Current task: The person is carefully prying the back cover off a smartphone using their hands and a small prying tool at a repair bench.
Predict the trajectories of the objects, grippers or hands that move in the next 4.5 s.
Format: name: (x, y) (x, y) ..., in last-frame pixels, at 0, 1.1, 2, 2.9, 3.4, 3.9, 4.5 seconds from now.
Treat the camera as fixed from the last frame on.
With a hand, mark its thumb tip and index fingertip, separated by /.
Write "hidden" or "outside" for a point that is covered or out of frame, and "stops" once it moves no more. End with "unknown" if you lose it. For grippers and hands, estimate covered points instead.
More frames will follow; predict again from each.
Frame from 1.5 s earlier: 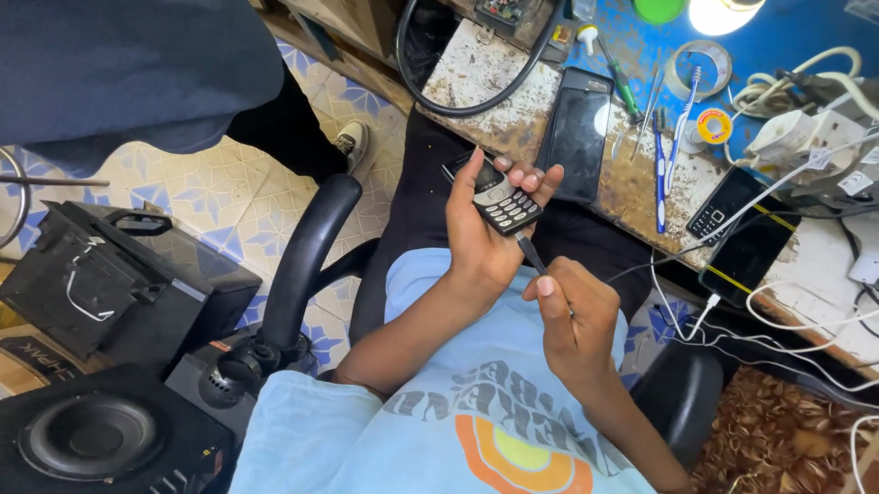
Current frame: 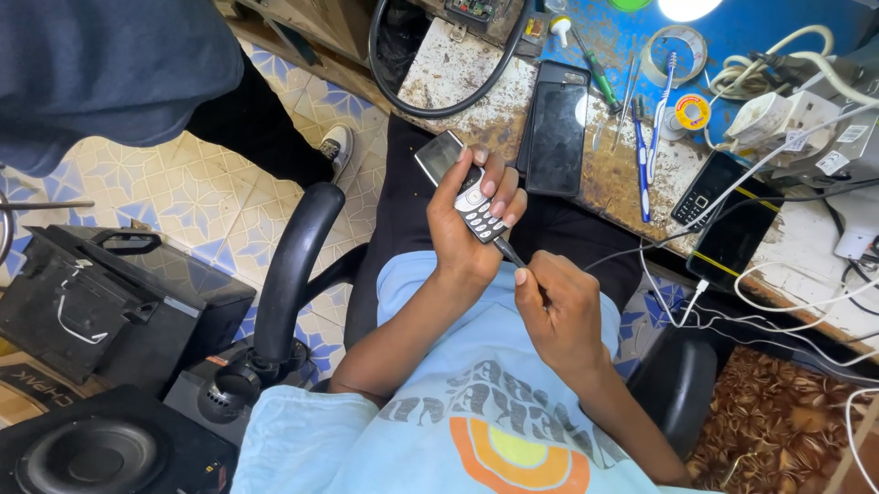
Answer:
silver and black keypad phone: (464, 188) (558, 227) (743, 241) (742, 228) stops
black smartphone: (558, 139) (558, 139) (558, 139) (558, 139) (563, 145) (539, 166) (543, 178)
black charging cable: (625, 252) (625, 238) (683, 253) (692, 238) stops
left hand: (465, 154)/(476, 162) (555, 212)/(598, 201) (511, 145)/(514, 139) (540, 182)/(541, 194) (556, 186)/(551, 208) (562, 189)/(553, 167) (564, 192)/(556, 172)
right hand: (526, 262)/(528, 304) (534, 276)/(571, 216) (753, 252)/(764, 244) (664, 225)/(648, 224) (584, 189)/(591, 175) (557, 232)/(573, 205) (600, 148)/(598, 132)

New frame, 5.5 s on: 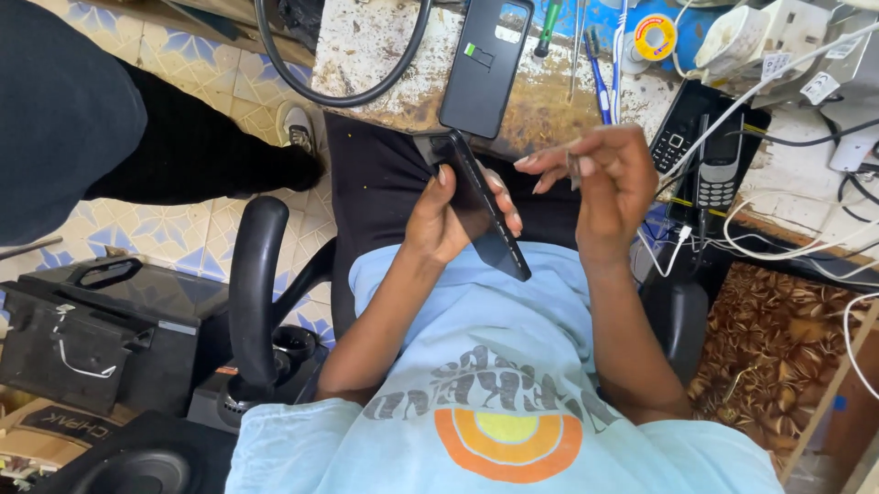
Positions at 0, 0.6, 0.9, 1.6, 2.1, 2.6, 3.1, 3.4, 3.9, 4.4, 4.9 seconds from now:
black smartphone: (481, 206) (504, 227) (505, 240) (502, 253) (513, 244) (526, 242) (529, 244) (521, 258) (517, 258) (524, 254) (517, 259)
small thin metal prying blade: (573, 169) (543, 205) (557, 211) (552, 242) (564, 218) (573, 205) (575, 244) (544, 262) (542, 259) (550, 245) (548, 225)
left hand: (444, 171)/(502, 189) (516, 229)/(544, 212) (436, 241)/(552, 237) (410, 238)/(559, 245) (441, 237)/(568, 231) (477, 252)/(566, 248) (468, 269)/(563, 245) (478, 295)/(563, 247) (483, 291)/(565, 246) (505, 262)/(567, 248) (552, 270)/(566, 256)
right hand: (587, 159)/(579, 148) (558, 205)/(573, 191) (578, 215)/(562, 197) (565, 242)/(558, 232) (574, 222)/(564, 215) (576, 202)/(569, 192) (593, 243)/(585, 236) (555, 259)/(546, 254) (550, 256)/(542, 250) (554, 237)/(548, 232) (556, 221)/(549, 219)

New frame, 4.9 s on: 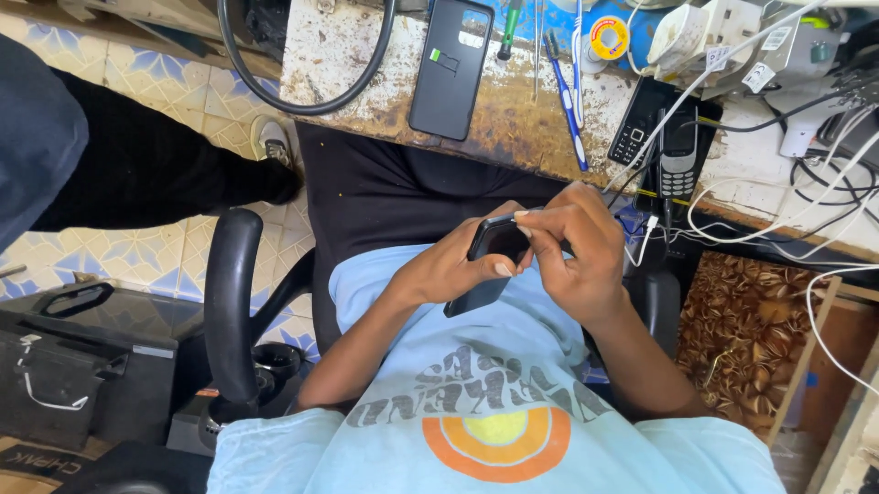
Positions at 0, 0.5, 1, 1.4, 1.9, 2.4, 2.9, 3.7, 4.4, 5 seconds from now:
black smartphone: (489, 258) (504, 256) (498, 264) (496, 259) (507, 269) (493, 280) (499, 284) (508, 286) (498, 280) (504, 277)
small thin metal prying blade: (518, 224) (543, 247) (525, 260) (523, 255) (535, 265) (534, 256) (536, 266) (540, 283) (535, 273) (532, 264)
left hand: (523, 267)/(538, 253) (521, 290)/(537, 259) (526, 290)/(532, 269) (521, 285)/(537, 263) (541, 296)/(526, 278) (548, 298)/(534, 285) (548, 301)/(533, 277) (550, 318)/(533, 283) (544, 293)/(515, 282) (545, 295)/(524, 275)
right hand: (525, 220)/(518, 218) (549, 248)/(538, 238) (537, 252)/(521, 253) (538, 249)/(516, 248) (545, 258)/(521, 262) (542, 251)/(524, 252) (543, 272)/(530, 255) (551, 282)/(533, 278) (542, 251)/(541, 267) (543, 256)/(532, 266)

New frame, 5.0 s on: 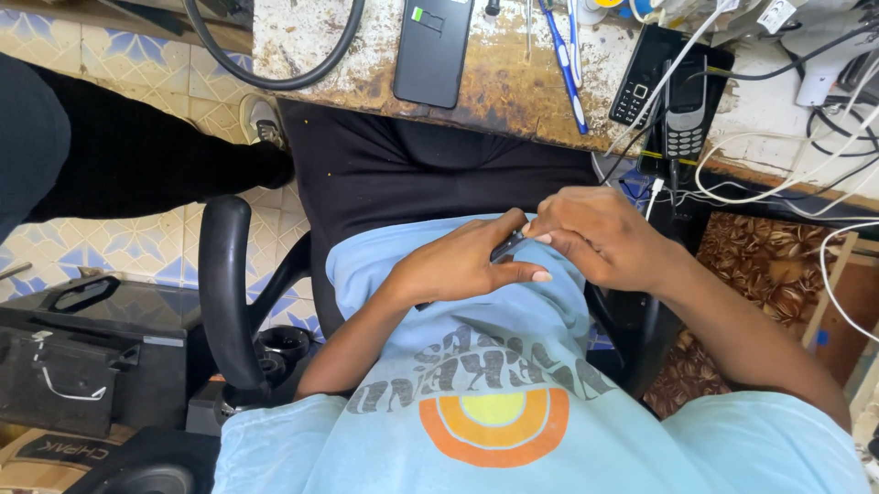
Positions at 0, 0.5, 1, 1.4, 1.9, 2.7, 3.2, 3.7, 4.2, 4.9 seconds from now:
black smartphone: (503, 250) (505, 257) (505, 261) (508, 261) (516, 251) (516, 265) (544, 192) (473, 200) (462, 186) (458, 185)
small thin metal prying blade: (530, 236) (539, 252) (534, 263) (537, 260) hidden hidden hidden (539, 228) (512, 200) (511, 198)
left hand: (546, 268)/(523, 247) (547, 293)/(556, 246) (547, 297)/(559, 253) (556, 278)/(560, 248) (557, 266)/(559, 246) (565, 289)/(558, 267) (472, 209)/(508, 166) (440, 179)/(464, 174) (430, 161)/(453, 165) (436, 166)/(450, 159)
right hand: (542, 226)/(531, 238) (550, 248)/(533, 243) (552, 265)/(531, 259) (554, 257)/(532, 259) (549, 237)/(533, 237) (528, 242)/(510, 207) (660, 181)/(668, 133) (549, 219)/(549, 211) (524, 201)/(511, 188) (525, 198)/(503, 186)

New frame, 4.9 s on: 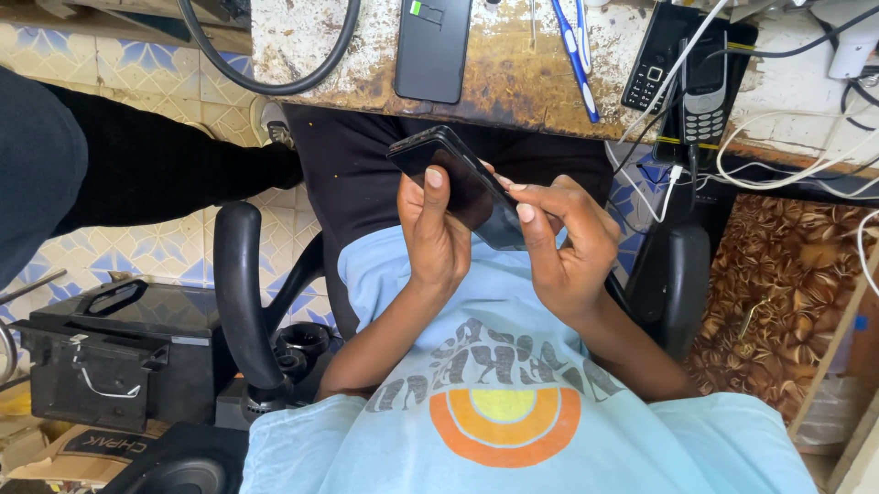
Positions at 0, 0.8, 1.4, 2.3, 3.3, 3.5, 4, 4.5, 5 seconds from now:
black smartphone: (461, 187) (452, 182) (453, 173) (447, 171) (443, 165) (451, 163) (432, 178) (439, 165) (433, 177)
small thin metal prying blade: (514, 200) (515, 202) (516, 203) (518, 212) (513, 198) (519, 193) (496, 233) (489, 224) (502, 232)
left hand: (437, 168)/(452, 160) (455, 166)/(447, 164) (411, 141)/(431, 146) (401, 143)/(420, 148) (394, 134)/(414, 144) (397, 129)/(422, 141) (386, 147)/(421, 156) (430, 149)/(444, 157) (413, 156)/(436, 170)
right hand: (529, 200)/(506, 188) (512, 184)/(495, 175) (529, 198)/(515, 189) (533, 214)/(517, 204) (522, 197)/(512, 192) (530, 197)/(520, 189) (507, 230)/(495, 221) (504, 223)/(493, 221) (513, 234)/(502, 222)

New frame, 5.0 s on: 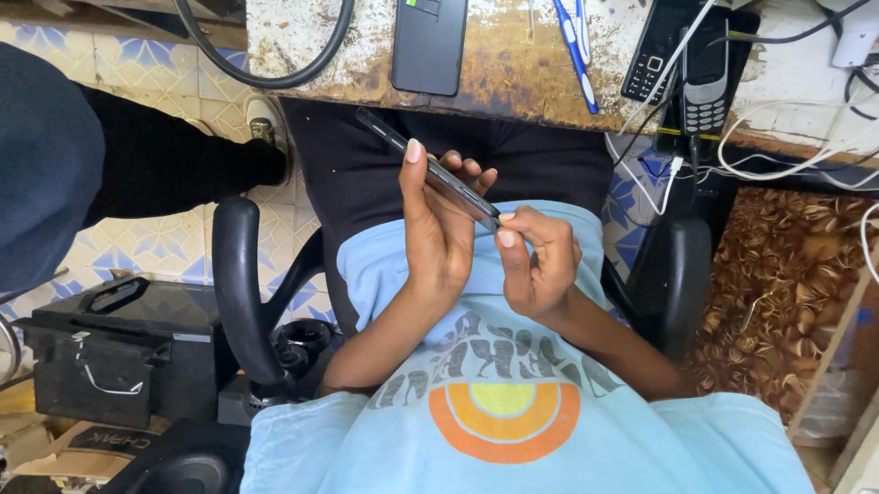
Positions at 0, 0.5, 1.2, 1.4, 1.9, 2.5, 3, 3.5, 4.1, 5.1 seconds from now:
black smartphone: (431, 170) (432, 167) (414, 163) (410, 161) (401, 161) (407, 160) (413, 168) (411, 165) (396, 161) (426, 137)
small thin metal prying blade: (500, 225) (507, 215) (499, 198) (500, 194) (492, 173) (495, 195) (494, 202) (496, 199) (500, 153) hidden
left hand: (410, 149)/(434, 163) (416, 149)/(430, 167) (404, 150)/(403, 169) (413, 150)/(399, 170) (414, 152)/(392, 163) (381, 147)/(413, 163) (382, 153)/(418, 173) (385, 150)/(418, 165) (402, 145)/(398, 147) (437, 140)/(433, 129)
right hand: (511, 226)/(500, 214) (514, 223)/(508, 209) (513, 195)/(497, 185) (515, 195)/(501, 192) (503, 179)/(492, 166) (505, 199)/(502, 183) (508, 206)/(496, 194) (508, 205)/(496, 192) (519, 155)/(506, 149) (538, 164)/(525, 149)

